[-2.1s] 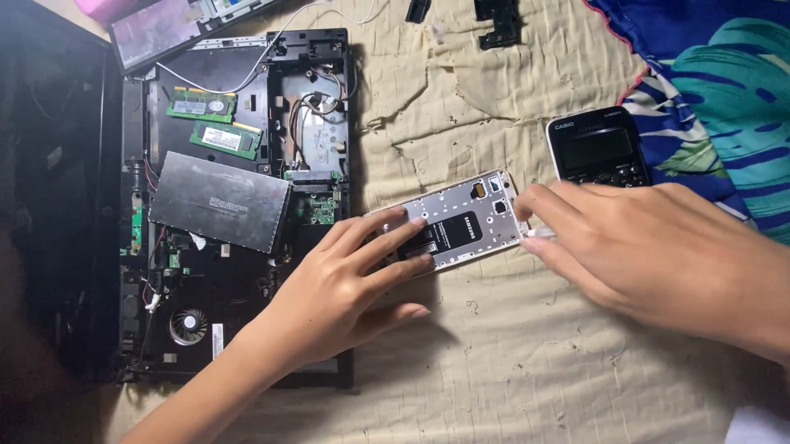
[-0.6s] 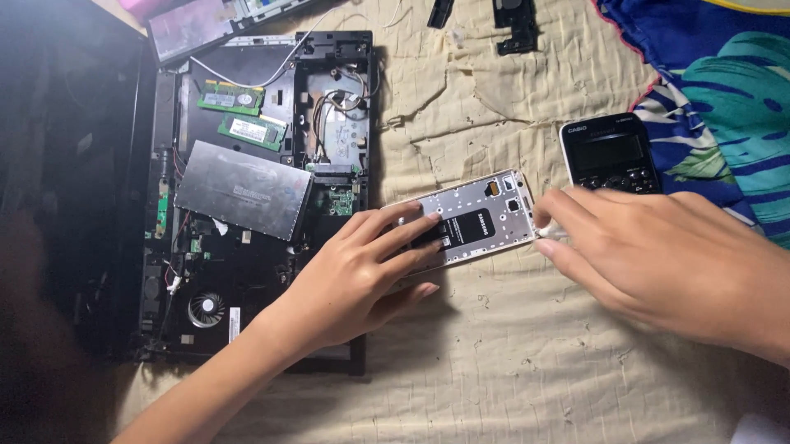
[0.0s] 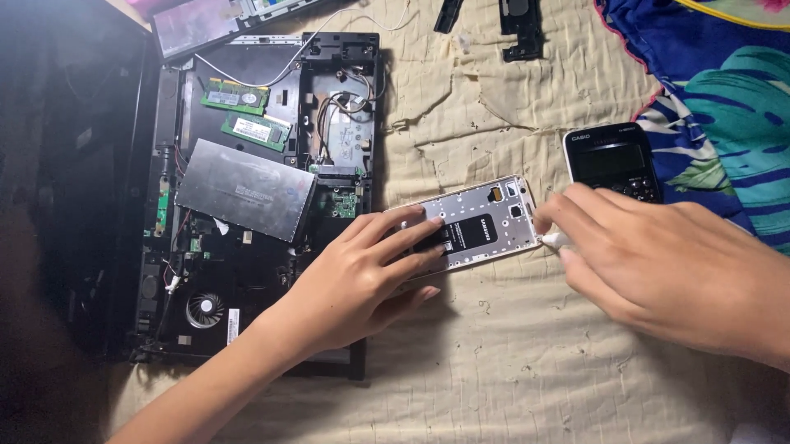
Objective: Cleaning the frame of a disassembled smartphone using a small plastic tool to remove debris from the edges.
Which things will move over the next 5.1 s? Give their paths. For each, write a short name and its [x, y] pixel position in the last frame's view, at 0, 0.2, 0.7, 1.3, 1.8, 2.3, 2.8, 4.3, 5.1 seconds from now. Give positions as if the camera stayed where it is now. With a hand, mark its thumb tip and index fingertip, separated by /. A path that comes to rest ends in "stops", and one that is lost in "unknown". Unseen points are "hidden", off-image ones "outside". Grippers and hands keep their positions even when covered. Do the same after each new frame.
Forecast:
white pen-shaped precision screwdriver: [557, 241] [555, 240] [559, 239] [575, 238] [563, 240] [553, 229] [554, 232] [549, 231] [575, 121]
left hand: [436, 289]/[440, 255] [436, 288]/[439, 255] [436, 285]/[439, 252] [432, 268]/[428, 240] [430, 262]/[429, 240] [429, 276]/[434, 247] [430, 275]/[439, 254] [430, 272]/[439, 249] [428, 266]/[435, 245]
right hand: [570, 255]/[560, 236] [566, 251]/[567, 243] [570, 257]/[559, 239] [588, 239]/[554, 231] [579, 235]/[562, 233] [561, 242]/[573, 235] [561, 241]/[572, 228] [556, 246]/[556, 233] [553, 128]/[550, 121]

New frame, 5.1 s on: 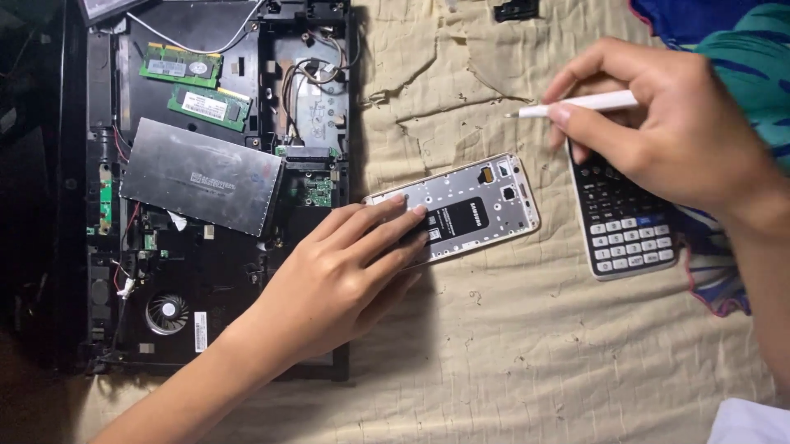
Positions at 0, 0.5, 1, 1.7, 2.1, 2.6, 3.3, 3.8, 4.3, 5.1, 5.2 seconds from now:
white pen-shaped precision screwdriver: [580, 105] [546, 124] [541, 126] [535, 122] [541, 130] [574, 147] [508, 263] [508, 272] [508, 282] [511, 296] [511, 296]
left hand: [417, 270]/[423, 246] [415, 267]/[418, 239] [418, 266]/[418, 238] [415, 267]/[419, 237] [419, 271]/[422, 256] [416, 241]/[422, 222] [446, 290]/[438, 278] [445, 286]/[440, 269] stops
right hand: [554, 113]/[551, 104] [520, 132]/[511, 127] [514, 134]/[510, 130] [505, 125]/[505, 119] [507, 125]/[503, 128] [559, 123]/[526, 143] [493, 257]/[467, 264] [478, 285]/[476, 274] [476, 296]/[474, 283] [467, 311]/[472, 298] [467, 309]/[471, 300]

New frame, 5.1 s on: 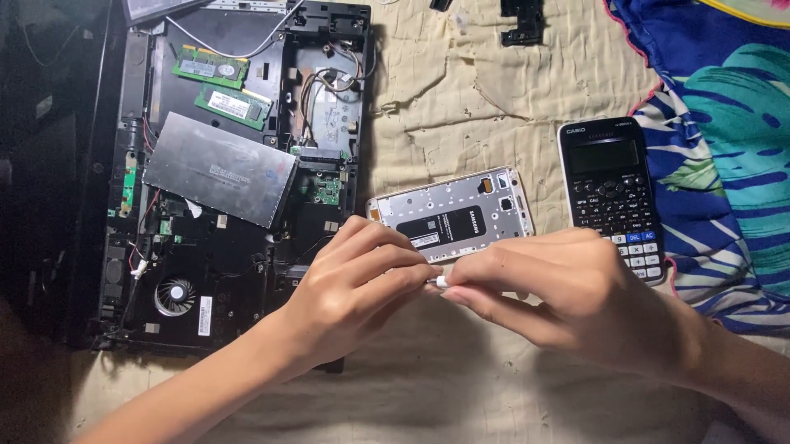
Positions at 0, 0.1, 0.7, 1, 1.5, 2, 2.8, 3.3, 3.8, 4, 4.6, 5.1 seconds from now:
white pen-shaped precision screwdriver: [494, 289] [493, 288] [498, 280] [532, 172] [509, 163] [531, 156] [517, 158] [486, 172] [493, 160] [496, 165] stops
left hand: [430, 281]/[435, 268] [430, 280]/[432, 268] [450, 296]/[440, 228] [443, 271]/[439, 232] [444, 348]/[375, 357] [439, 329]/[376, 344] [444, 318]/[384, 332] [438, 286]/[465, 247] [426, 281]/[446, 237] stops
right hand: [452, 300]/[458, 288] [453, 298]/[457, 290] [458, 295]/[466, 277] [485, 206]/[500, 194] [489, 174]/[504, 168] [510, 169]/[514, 163] [508, 174]/[521, 172] [475, 169]/[503, 148] [477, 161]/[505, 141] [515, 164]/[495, 152] [496, 162]/[516, 149] [496, 158]/[512, 150]

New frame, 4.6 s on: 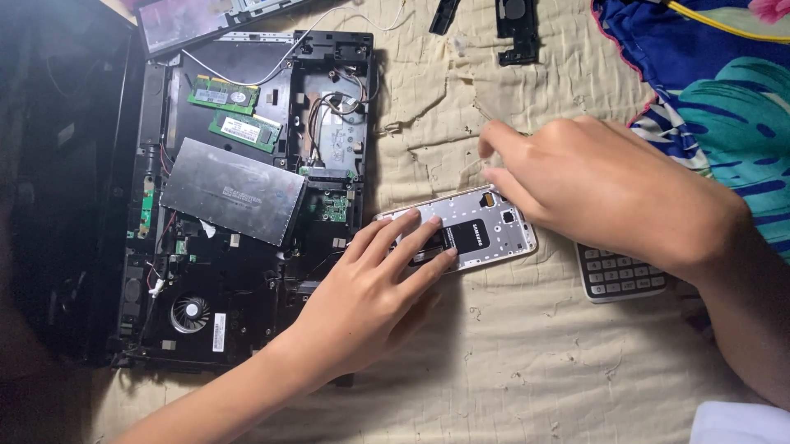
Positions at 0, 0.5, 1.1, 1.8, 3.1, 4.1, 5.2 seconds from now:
white pen-shaped precision screwdriver: [496, 184] [494, 186] [495, 184] [493, 186] [494, 186] [493, 186] [531, 149]
right hand: [495, 180]/[514, 167] [495, 176]/[510, 168] [486, 182]/[510, 166] [515, 181]/[487, 161] [495, 173]/[528, 178] [501, 176]/[511, 169] [514, 163]/[501, 153]

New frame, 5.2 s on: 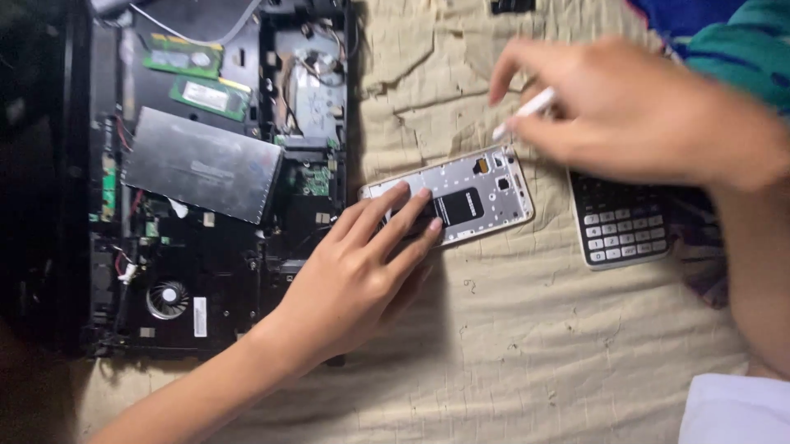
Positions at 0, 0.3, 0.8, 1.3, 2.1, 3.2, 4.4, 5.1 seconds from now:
white pen-shaped precision screwdriver: [531, 109] [522, 64] [499, 61] [511, 50] [538, 26] [516, 52] [455, 186] [474, 167]
left hand: [426, 268]/[437, 225] [424, 263]/[436, 222] [420, 261]/[429, 224] [420, 269]/[429, 228] [424, 273]/[434, 231] [417, 252]/[420, 225] [408, 238]/[399, 228] [400, 220]/[381, 234]
right hand: [512, 125]/[498, 115] [502, 79]/[498, 64] [494, 61]/[500, 95] [490, 57]/[489, 46] [514, 43]/[514, 16] [484, 64]/[490, 50] [424, 205]/[428, 194] [448, 186]/[449, 177]

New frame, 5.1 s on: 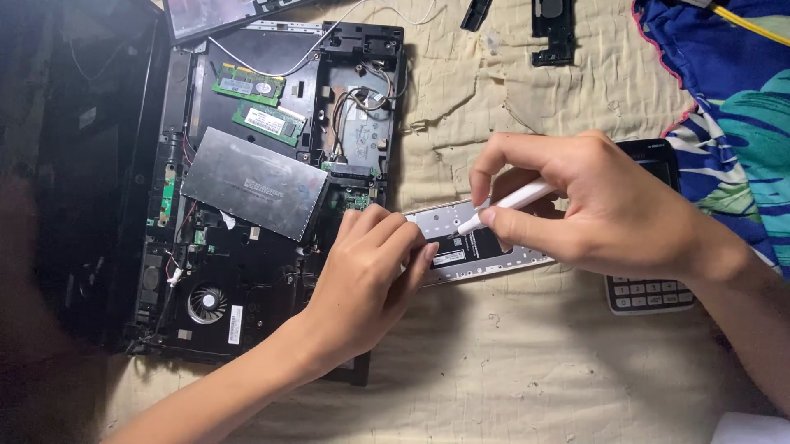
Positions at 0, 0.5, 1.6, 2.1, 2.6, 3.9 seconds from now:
white pen-shaped precision screwdriver: [509, 203] [507, 209] [482, 212] [465, 213] [461, 214] [460, 220]
left hand: [433, 246]/[413, 257] [448, 271]/[438, 266] [391, 220]/[399, 236] [398, 219]/[403, 223] [395, 213]/[400, 223] [393, 223]/[395, 221]
right hand: [482, 219]/[484, 210] [480, 225]/[479, 215] [462, 225]/[465, 219] [450, 221]/[434, 217] [445, 220]/[423, 216] [433, 231]/[412, 218]

